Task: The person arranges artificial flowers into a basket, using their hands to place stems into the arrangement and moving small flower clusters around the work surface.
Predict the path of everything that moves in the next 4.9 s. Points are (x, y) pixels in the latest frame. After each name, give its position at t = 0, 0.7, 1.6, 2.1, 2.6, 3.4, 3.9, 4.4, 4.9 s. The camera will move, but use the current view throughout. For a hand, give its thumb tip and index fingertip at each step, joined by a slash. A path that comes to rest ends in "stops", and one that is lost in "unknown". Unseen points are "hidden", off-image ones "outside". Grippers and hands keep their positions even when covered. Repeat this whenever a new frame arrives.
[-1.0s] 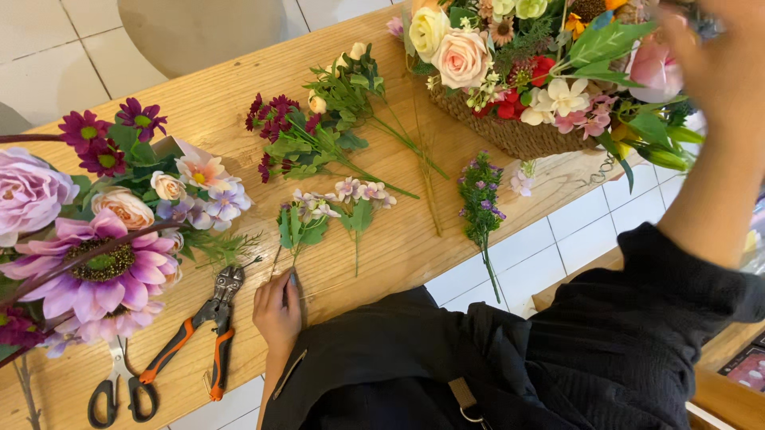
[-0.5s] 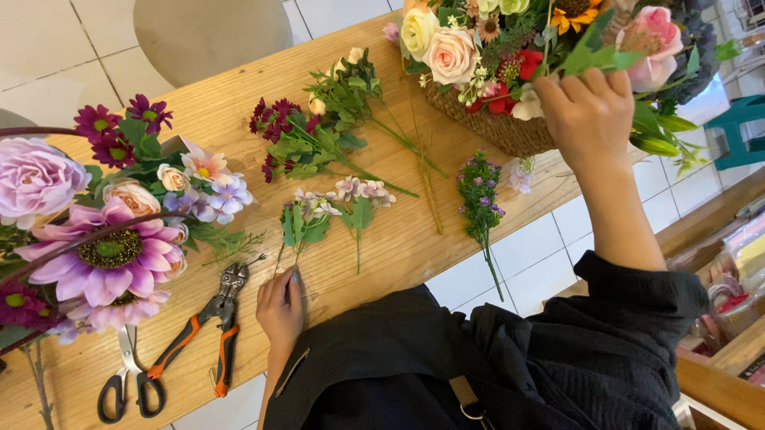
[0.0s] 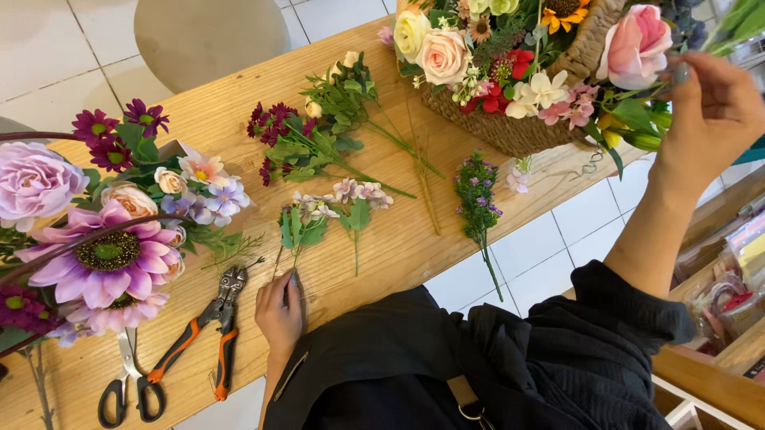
green leafy sprig with small pink buds: (736, 29) (687, 92) hidden hidden hidden hidden hidden hidden hidden
green sprig with tiny purple flowers: (478, 205) (478, 205) (478, 205) (478, 205) (457, 188) (433, 155) (433, 155) hidden hidden
pale pink blossom cluster with leaf: (359, 209) (359, 209) (359, 209) (359, 209) (375, 203) (420, 214) hidden hidden hidden
pale pink blossom cluster with leaf: (311, 222) (311, 222) (311, 222) (311, 222) (341, 207) (395, 221) hidden hidden hidden
small bud sprig with thin brown stem: (287, 227) (287, 227) (287, 227) (287, 227) (330, 220) hidden hidden hidden hidden
left hand: (290, 282)/(292, 272) (290, 282)/(291, 272) (288, 283)/(289, 276) (273, 298)/(264, 282) (360, 267)/(348, 246) (554, 279)/(543, 290) (673, 291)/(652, 289) outside outside
right hand: (682, 63)/(687, 59) (620, 86)/(629, 79) unknown

